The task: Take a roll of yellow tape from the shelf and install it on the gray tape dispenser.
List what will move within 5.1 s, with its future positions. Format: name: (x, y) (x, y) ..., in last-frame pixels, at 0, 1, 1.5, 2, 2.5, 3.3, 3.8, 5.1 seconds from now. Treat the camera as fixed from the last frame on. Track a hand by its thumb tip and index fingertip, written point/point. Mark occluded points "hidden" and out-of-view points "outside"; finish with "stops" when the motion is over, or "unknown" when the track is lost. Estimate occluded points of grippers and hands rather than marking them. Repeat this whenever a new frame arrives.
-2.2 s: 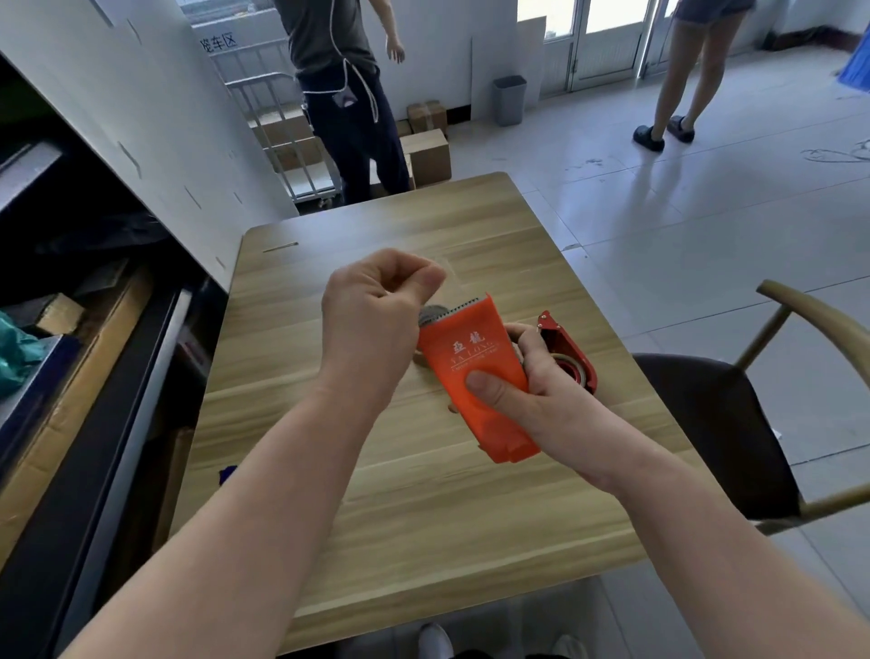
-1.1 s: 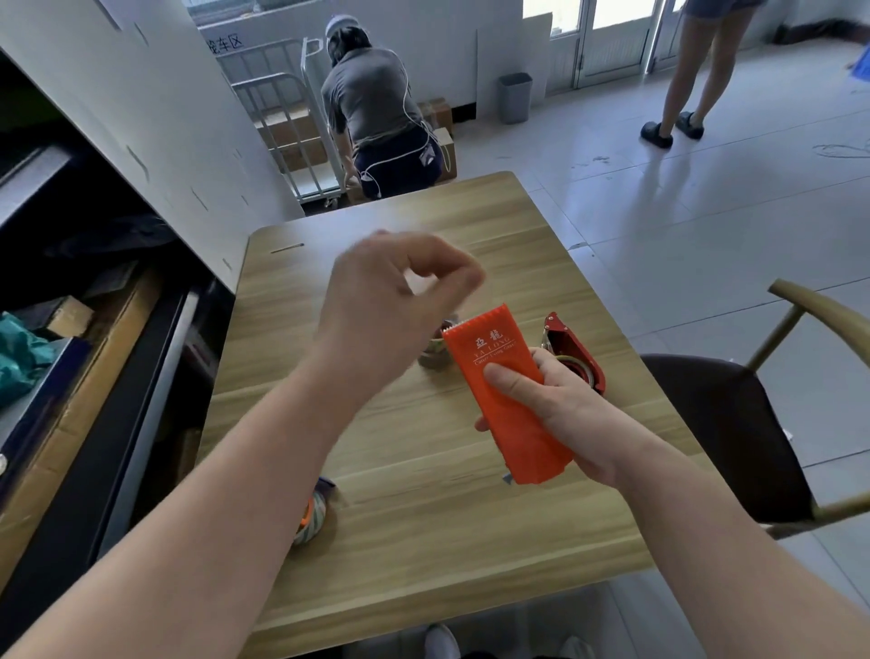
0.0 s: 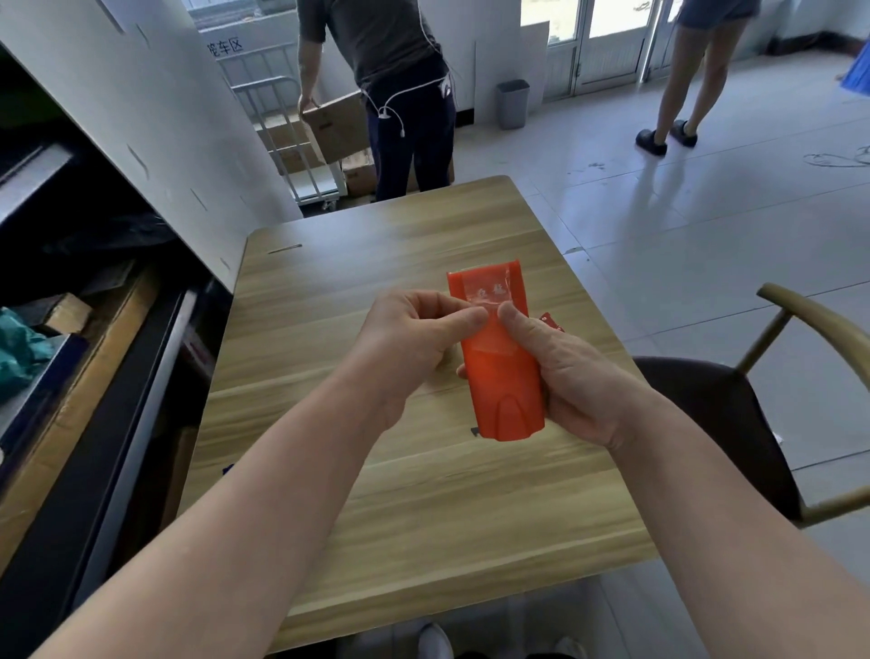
orange and gray tape dispenser with yellow tape: (498, 353) (497, 353) (499, 353) (508, 366) (510, 409) (449, 410) (454, 407) (453, 421)
left hand: (489, 308)/(481, 317) (495, 319)/(487, 335) (497, 316)/(448, 320) (492, 358)/(470, 346) (450, 363)/(439, 357) (392, 394)/(383, 389) (377, 398)/(370, 393) (404, 425)/(402, 419)
right hand: (495, 313)/(473, 328) (508, 305)/(463, 323) (495, 325)/(473, 329) (505, 328)/(479, 346) (492, 435)/(505, 392) (480, 428)/(475, 369) (485, 430)/(477, 368) (446, 419)/(463, 414)

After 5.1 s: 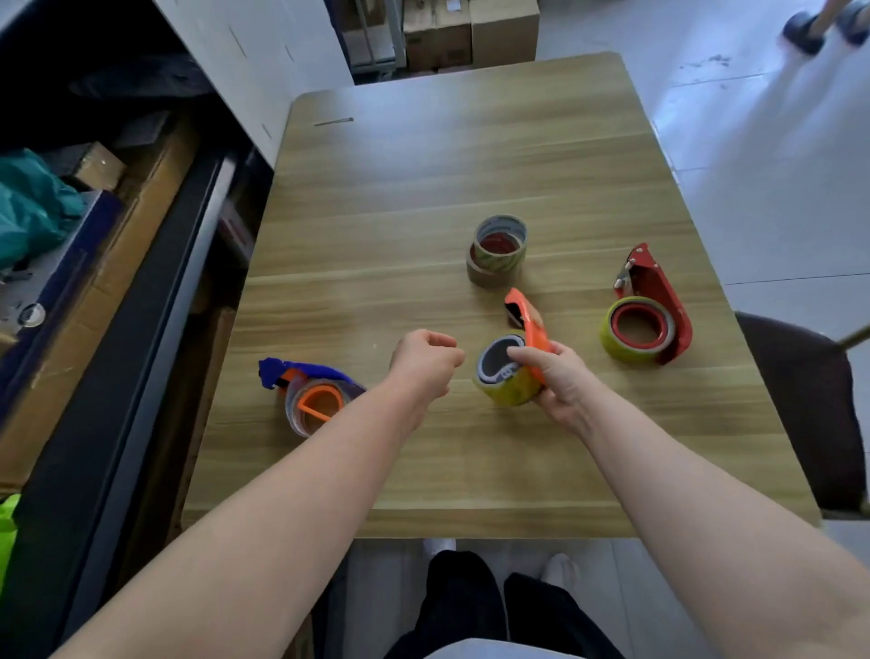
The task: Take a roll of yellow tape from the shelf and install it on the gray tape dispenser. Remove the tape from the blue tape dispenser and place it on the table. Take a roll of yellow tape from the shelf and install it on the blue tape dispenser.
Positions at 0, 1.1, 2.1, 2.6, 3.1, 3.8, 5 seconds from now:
blue and orange tape dispenser: (310, 385) (274, 386) (388, 299) (494, 299) (526, 287) (421, 258) hidden
nearly empty clear tape roll: (319, 406) (319, 406) (415, 333) (409, 299) (419, 294) (424, 281) (424, 281)
left hand: (459, 351)/(458, 344) (247, 416)/(257, 402) (394, 307)/(407, 319) (386, 269)/(400, 291) (394, 299)/(403, 299) (405, 281)/(411, 274) unknown
right hand: (504, 350)/(520, 346) (324, 395)/(330, 358) (430, 349)/(417, 327) (494, 309)/(492, 305) (525, 320)/(546, 299) (474, 329)/(478, 304) unknown

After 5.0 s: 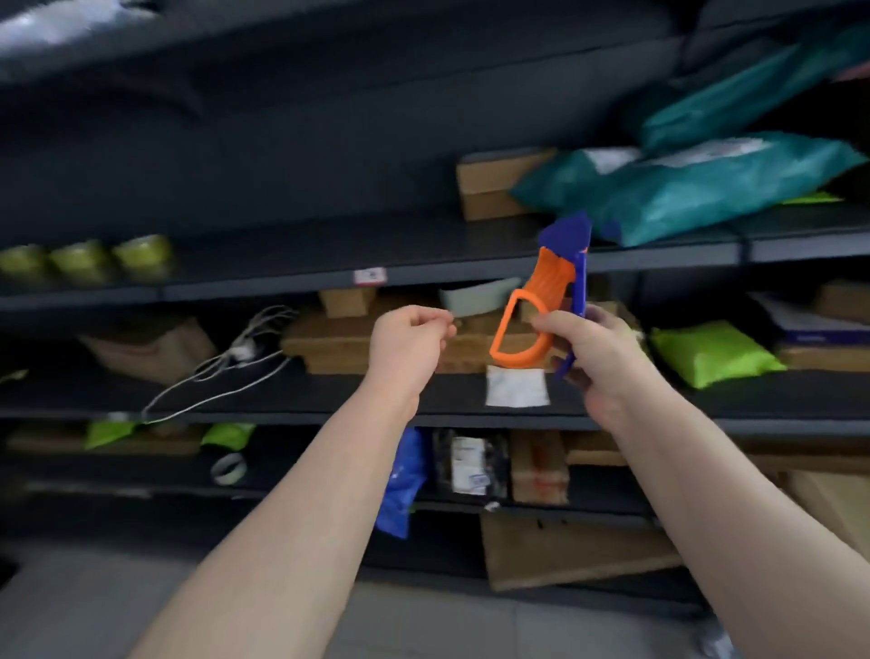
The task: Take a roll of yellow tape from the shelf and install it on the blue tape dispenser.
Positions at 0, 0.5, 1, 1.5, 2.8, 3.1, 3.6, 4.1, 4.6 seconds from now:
blue and orange tape dispenser: (549, 292) (237, 265) (201, 225) (188, 224) (391, 351) (582, 510) outside outside hidden
yellow tape roll: (143, 251) (143, 251) (143, 251) (140, 242) (432, 330) (562, 457) (828, 602) outside outside
left hand: (438, 321)/(457, 313) (154, 328)/(164, 317) (118, 264)/(117, 259) (123, 254)/(123, 237) (393, 344)/(392, 333) (498, 472)/(528, 466) (802, 623)/(869, 515) outside outside
right hand: (531, 317)/(547, 306) (215, 285)/(248, 274) (186, 237)/(202, 235) (174, 238)/(191, 236) (371, 359)/(407, 339) (568, 516)/(581, 467) outside outside unknown

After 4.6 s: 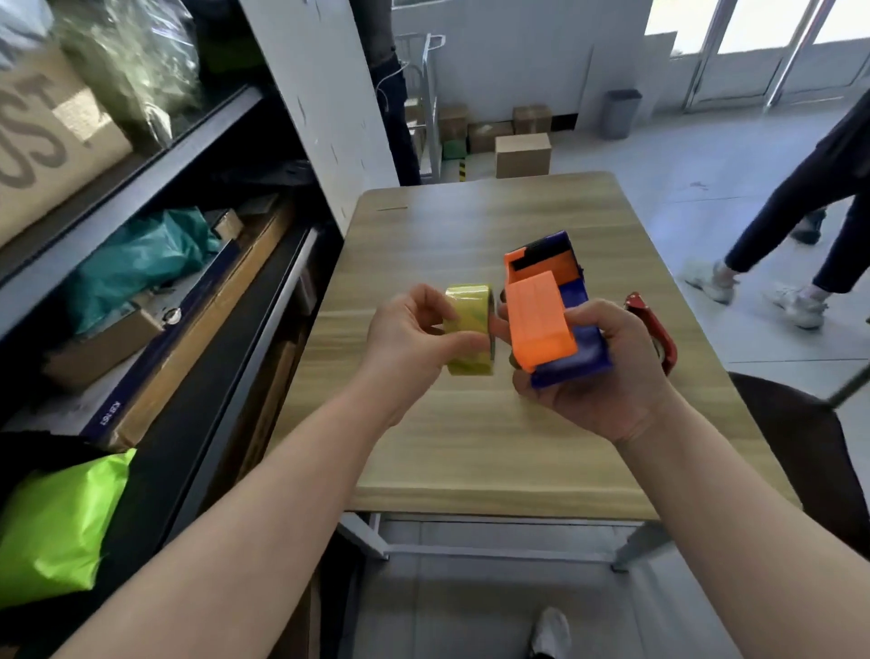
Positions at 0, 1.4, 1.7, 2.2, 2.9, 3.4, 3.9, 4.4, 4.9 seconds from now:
blue and orange tape dispenser: (551, 311) (520, 253) (525, 253) (522, 257) (539, 255) (553, 240) (546, 253) (548, 247) (546, 241)
yellow tape roll: (469, 330) (478, 264) (489, 259) (487, 268) (504, 272) (514, 254) (502, 266) (501, 262) (518, 279)
left hand: (487, 346)/(455, 315) (459, 244)/(484, 237) (465, 235)/(489, 238) (477, 244)/(485, 239) (479, 269)/(483, 270) (489, 263)/(488, 271) (481, 294)/(481, 277) (480, 300)/(483, 276) (491, 269)/(484, 239)
right hand: (552, 318)/(507, 298) (504, 263)/(504, 278) (529, 240)/(503, 282) (517, 263)/(502, 281) (518, 279)/(517, 275) (523, 259)/(524, 258) (522, 257)/(515, 262) (513, 253)/(511, 257) (528, 261)/(510, 262)

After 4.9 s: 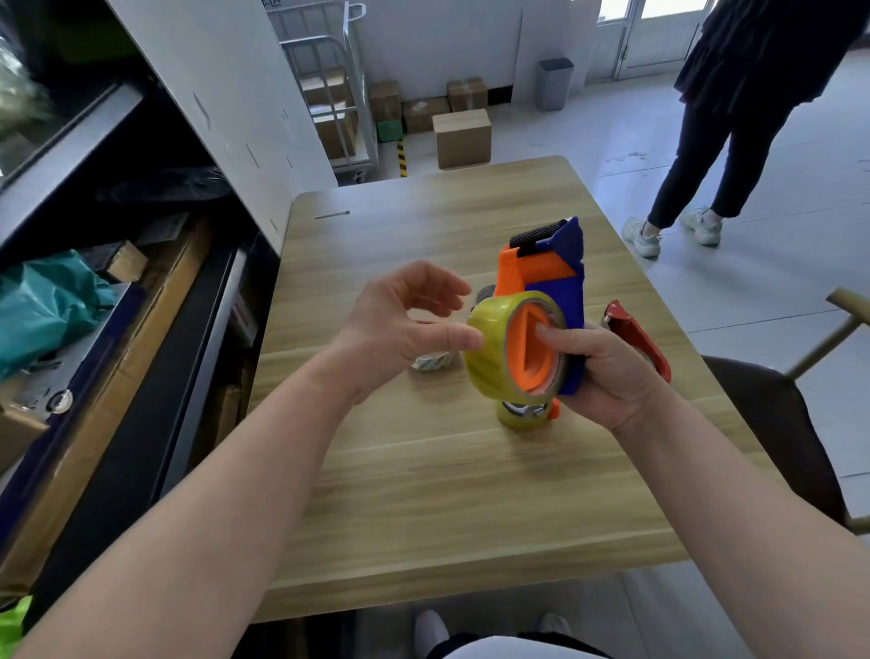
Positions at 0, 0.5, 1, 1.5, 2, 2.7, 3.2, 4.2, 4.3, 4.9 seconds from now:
blue and orange tape dispenser: (544, 292) (537, 297) (531, 311) (503, 299) (464, 295) (475, 304) (482, 310) (475, 304) (475, 300) (457, 329)
yellow tape roll: (515, 348) (517, 355) (521, 368) (501, 373) (479, 355) (480, 361) (489, 371) (488, 375) (489, 373) (482, 390)
left hand: (482, 344)/(466, 298) (484, 317)/(488, 307) (480, 317)/(482, 318) (479, 311)/(468, 317) (460, 306)/(420, 293) (485, 354)/(472, 335) (467, 336)/(462, 331) (483, 345)/(470, 341) (482, 340)/(470, 338) (424, 257)/(401, 260)
right hand: (530, 330)/(495, 311) (532, 338)/(490, 315) (534, 354)/(496, 338) (508, 346)/(489, 325) (462, 403)/(470, 299) (469, 393)/(486, 298) (483, 404)/(491, 309) (480, 409)/(474, 308) (485, 409)/(476, 309) (492, 442)/(472, 333)

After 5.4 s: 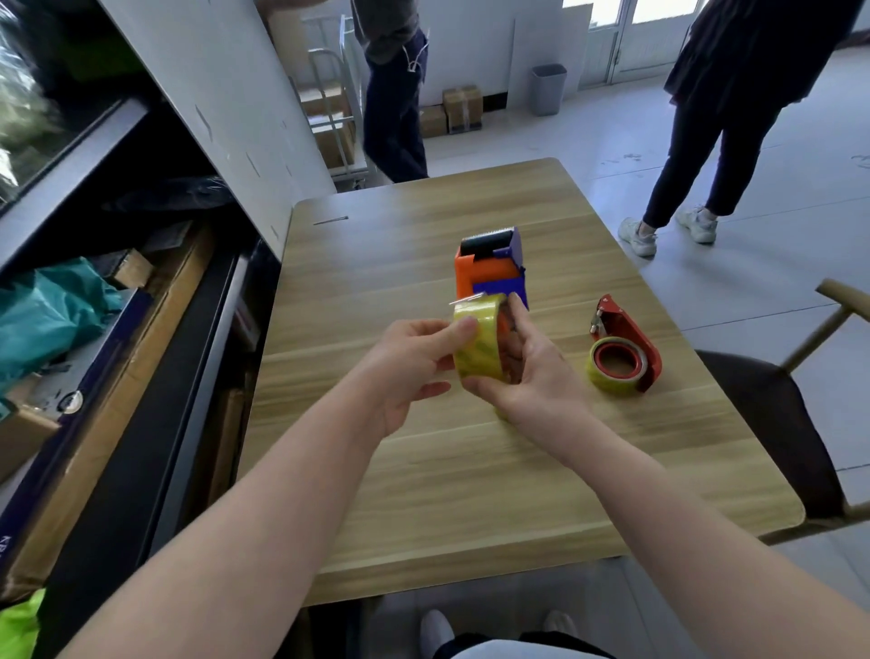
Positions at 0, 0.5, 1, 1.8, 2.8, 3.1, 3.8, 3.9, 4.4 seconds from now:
blue and orange tape dispenser: (492, 279) (504, 289) (495, 321) (505, 312) (502, 339) (502, 336) (504, 348) (505, 344) (502, 337)
yellow tape roll: (483, 340) (465, 346) (461, 375) (458, 347) (454, 353) (458, 352) hidden hidden hidden
left hand: (477, 322)/(478, 339) (428, 306)/(465, 307) (436, 331)/(463, 323) (444, 287)/(443, 292) (462, 261)/(463, 276) (464, 234)/(467, 252) (432, 174)/(437, 195) (429, 168)/(435, 191) (450, 186)/(455, 201)
right hand: (448, 381)/(497, 286) (504, 347)/(488, 316) (512, 346)/(459, 326) (496, 355)/(466, 305) (485, 395)/(479, 327) (494, 392)/(485, 311) (499, 400)/(493, 317) (502, 395)/(497, 315) (491, 379)/(516, 302)

